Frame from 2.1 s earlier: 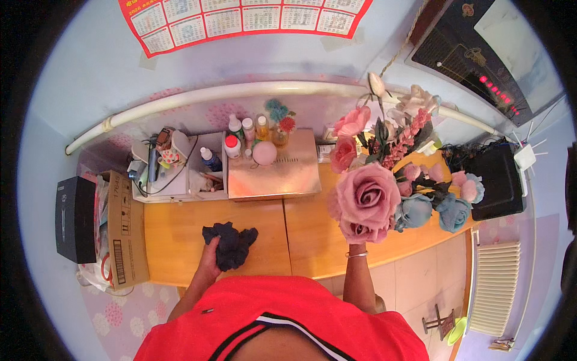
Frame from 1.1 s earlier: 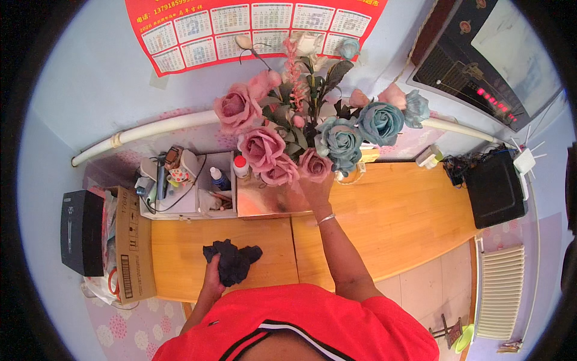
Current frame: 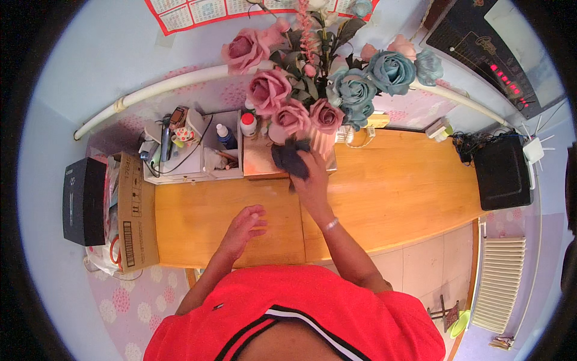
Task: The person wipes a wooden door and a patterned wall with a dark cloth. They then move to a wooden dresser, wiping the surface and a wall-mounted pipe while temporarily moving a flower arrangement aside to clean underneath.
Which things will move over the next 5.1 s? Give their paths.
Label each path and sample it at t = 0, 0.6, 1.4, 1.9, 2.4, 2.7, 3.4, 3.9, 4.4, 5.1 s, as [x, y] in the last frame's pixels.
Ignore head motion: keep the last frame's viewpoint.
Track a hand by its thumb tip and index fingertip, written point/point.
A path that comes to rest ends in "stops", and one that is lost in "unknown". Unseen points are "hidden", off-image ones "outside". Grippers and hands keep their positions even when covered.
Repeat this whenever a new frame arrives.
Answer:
dark cloth: [291, 158] [285, 155] [332, 165] [255, 175] [252, 169] [236, 206] [241, 208] [311, 223] [331, 243] [318, 201]
left hand: [256, 214]/[262, 207] [202, 234]/[207, 229] [193, 240]/[198, 237] [195, 240]/[200, 237] [191, 245]/[196, 243] [193, 241]/[198, 239] [184, 247]/[189, 244] [181, 245]/[186, 243] [187, 236]/[191, 234] [263, 255]/[257, 244]
right hand: [293, 175]/[298, 155] [289, 164]/[290, 155] [337, 181]/[335, 166] [264, 169]/[263, 153] [264, 168]/[259, 156] [250, 215]/[241, 205] [238, 227]/[236, 222] [298, 233]/[298, 226] [324, 261]/[322, 248] [312, 208]/[311, 202]

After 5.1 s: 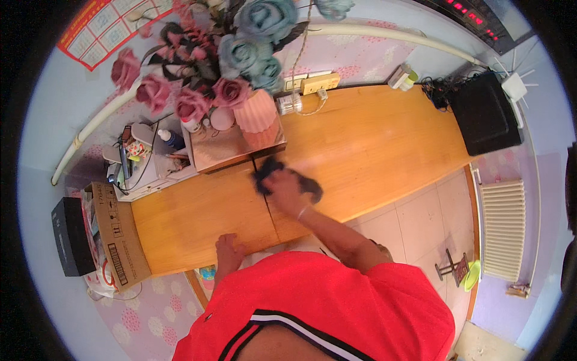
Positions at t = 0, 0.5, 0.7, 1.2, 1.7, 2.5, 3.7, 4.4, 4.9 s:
dark cloth: [281, 178] [320, 141] [303, 163] [328, 170] [328, 170] [328, 170] [328, 170] [322, 170] [297, 139]
clear cotton swab container: [288, 104] [288, 104] [288, 104] [288, 104] [287, 108] [305, 80] [270, 81] stops
left hand: [242, 244]/[234, 234] [249, 251]/[241, 243] [258, 234]/[252, 224] [258, 157]/[231, 149] [281, 193]/[261, 189] [299, 199]/[287, 192] [303, 210]/[294, 203] [298, 221]/[284, 214] [298, 225]/[264, 215]
right hand: [279, 187]/[276, 180] [325, 148]/[326, 139] [310, 175]/[306, 168] [323, 128]/[324, 111] [295, 117]/[290, 101] [308, 91]/[303, 74] [266, 100]/[270, 71] [322, 174]/[313, 166] [290, 143]/[283, 127]

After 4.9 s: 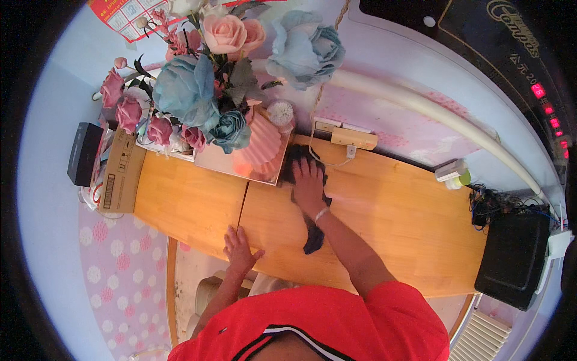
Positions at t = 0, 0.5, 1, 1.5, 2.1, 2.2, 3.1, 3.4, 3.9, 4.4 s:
dark cloth: [302, 180] [309, 187] [310, 182] [314, 182] [326, 187] [328, 189] [365, 190] [301, 233] [291, 216] [312, 216]
right hand: [295, 179]/[296, 161] [307, 196]/[311, 181] [308, 190]/[312, 176] [314, 191]/[322, 176] [334, 196]/[340, 179] [338, 196]/[344, 180] [334, 208]/[345, 198] [302, 256]/[307, 242] [277, 241]/[284, 229] [313, 220]/[324, 211]

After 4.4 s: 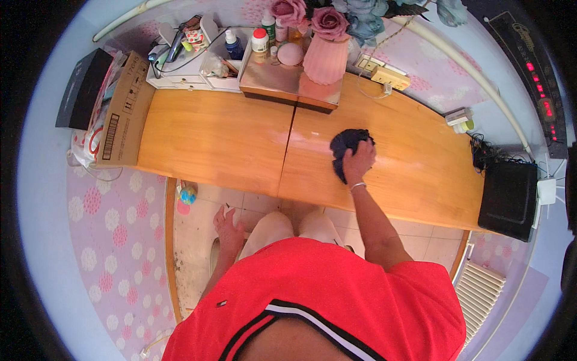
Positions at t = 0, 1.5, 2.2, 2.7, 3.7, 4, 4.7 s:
dark cloth: [348, 147] [249, 131] [348, 168] [254, 174] [341, 186] [292, 166] [399, 196]
left hand: [240, 224]/[232, 210] [216, 158]/[191, 168] [215, 156]/[190, 167] [213, 153]/[187, 165] [209, 153]/[184, 165] [208, 152]/[183, 164] [195, 159]/[178, 165]
right hand: [349, 151]/[360, 142] [250, 128]/[251, 114] [344, 173]/[356, 166] [254, 197]/[254, 179] [328, 196]/[339, 187] [288, 181]/[292, 166] [424, 185]/[433, 186]

